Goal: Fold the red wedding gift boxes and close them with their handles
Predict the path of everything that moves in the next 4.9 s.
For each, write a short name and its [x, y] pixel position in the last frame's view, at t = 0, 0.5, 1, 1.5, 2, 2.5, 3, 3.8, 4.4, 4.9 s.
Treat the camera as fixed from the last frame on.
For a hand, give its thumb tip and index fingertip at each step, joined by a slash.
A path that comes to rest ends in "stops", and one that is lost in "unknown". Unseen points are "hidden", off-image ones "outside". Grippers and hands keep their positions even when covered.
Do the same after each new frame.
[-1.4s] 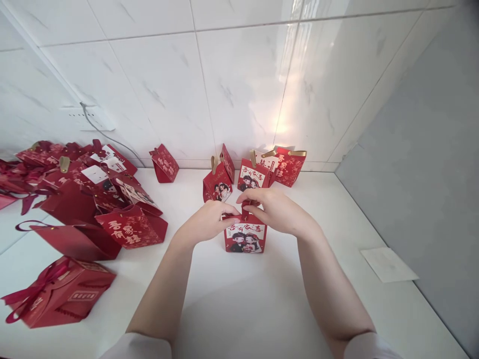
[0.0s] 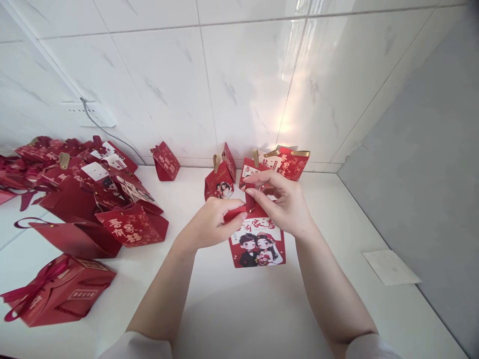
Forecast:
red wedding gift box with cartoon couple and red handle: [256, 237] [246, 241] [242, 238] [242, 228] [242, 223] [243, 233] [237, 222] stops
left hand: [246, 216]/[228, 222] [232, 192]/[230, 206] [228, 191]/[225, 204] [231, 196]/[228, 205] [236, 204]/[231, 210] [238, 211]/[238, 215] [231, 210]/[238, 206] [229, 207]/[235, 210] [229, 207]/[235, 212] [229, 207]/[231, 216]
right hand: [251, 190]/[245, 183] [248, 199]/[237, 193] [241, 204]/[239, 202] [243, 198]/[244, 184] [243, 199]/[241, 192] [252, 209]/[242, 204] [250, 206]/[243, 205] [247, 204]/[237, 213] [246, 206]/[234, 212] [238, 203]/[240, 210]

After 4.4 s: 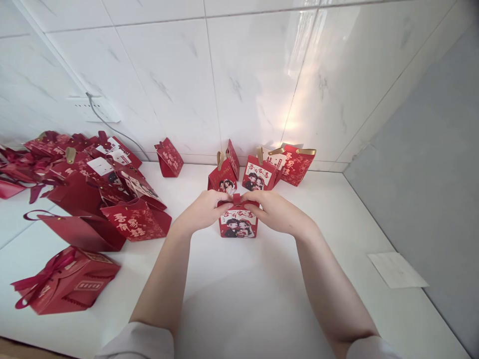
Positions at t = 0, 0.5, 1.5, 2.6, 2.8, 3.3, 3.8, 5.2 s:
red wedding gift box with cartoon couple and red handle: [238, 219] [239, 219] [237, 221] [237, 208] [237, 218] [230, 214] [237, 220] [229, 243]
left hand: [232, 204]/[238, 209] [232, 204]/[234, 214] [235, 208]/[235, 210] [221, 199]/[228, 194] [217, 190]/[224, 187] [228, 193]/[232, 181] [234, 210]/[235, 211] [231, 214]/[233, 215]
right hand: [249, 203]/[237, 209] [241, 200]/[243, 207] [245, 207]/[244, 208] [254, 203]/[250, 198] [254, 203]/[262, 211] [250, 221]/[244, 225] [254, 203]/[244, 205] [247, 221]/[234, 212]

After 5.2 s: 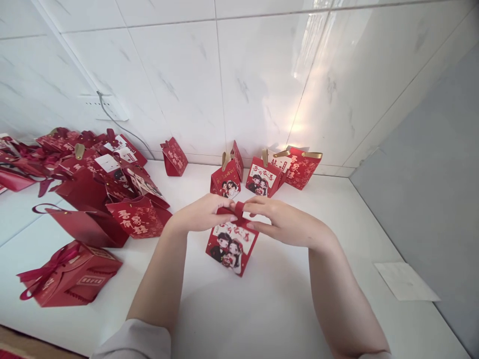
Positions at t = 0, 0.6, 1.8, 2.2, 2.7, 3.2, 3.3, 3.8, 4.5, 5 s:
red wedding gift box with cartoon couple and red handle: [231, 244] [242, 220] [256, 231] [240, 221] [237, 212] [237, 198] [238, 197] [243, 197] stops
left hand: [234, 215]/[237, 216] [232, 189]/[236, 184] [233, 197]/[234, 205] [231, 200]/[235, 198] [234, 205]/[231, 205] [224, 193]/[230, 190] [226, 194]/[230, 191] [230, 197]/[228, 188] [224, 197]/[226, 202] [227, 197]/[231, 198]
right hand: [251, 222]/[237, 213] [260, 203]/[243, 193] [261, 206]/[248, 206] [261, 207]/[245, 200] [249, 209]/[247, 203] [251, 199]/[245, 199] [252, 199]/[246, 198] [256, 204]/[258, 191] [259, 204]/[258, 205] [255, 204]/[255, 199]

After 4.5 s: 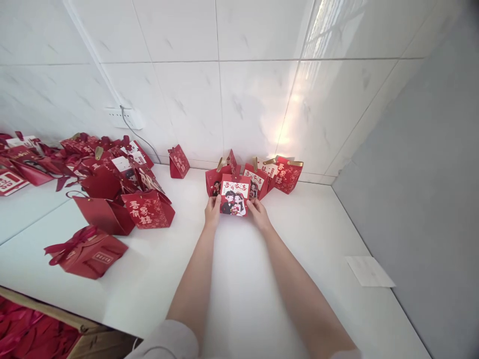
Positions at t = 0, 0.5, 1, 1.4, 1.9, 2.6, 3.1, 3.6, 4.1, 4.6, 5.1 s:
left hand: [220, 195]/[222, 200] [222, 194]/[225, 197] [222, 196]/[227, 196] [222, 196]/[227, 196] [222, 196]/[227, 196] [230, 204]/[221, 188] [225, 199]/[230, 189] [228, 202]/[230, 188] [242, 212]/[226, 186] [240, 207]/[225, 187] [243, 209]/[230, 189]
right hand: [248, 201]/[248, 203] [245, 201]/[246, 198] [248, 198]/[246, 198] [247, 199]/[245, 196] [248, 199]/[246, 197] [244, 209]/[238, 199] [237, 206]/[240, 192] [240, 206]/[241, 192] [251, 200]/[253, 199] [254, 195]/[247, 195] [257, 195]/[249, 194]

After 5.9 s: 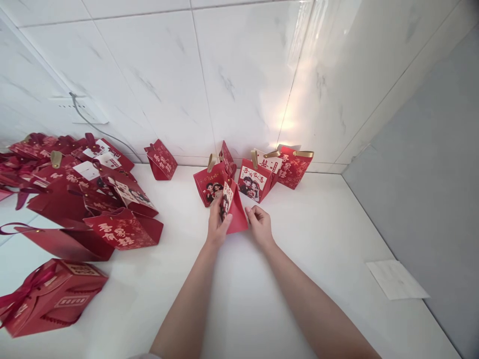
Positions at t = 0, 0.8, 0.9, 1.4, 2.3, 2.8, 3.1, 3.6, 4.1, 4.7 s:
left hand: [231, 215]/[222, 194] [231, 214]/[229, 195] [231, 213]/[229, 195] [229, 212]/[229, 196] [229, 212]/[229, 195] [229, 212]/[230, 196] [229, 212]/[229, 195] [227, 211]/[230, 196] [213, 205]/[218, 202] [219, 207]/[226, 203]
right hand: [248, 207]/[252, 221] [245, 214]/[243, 195] [246, 214]/[243, 194] [244, 212]/[240, 197] [244, 212]/[240, 198] [244, 211]/[240, 198] [244, 211]/[239, 197] [245, 211]/[240, 198] [246, 210]/[242, 199] [253, 204]/[245, 200]

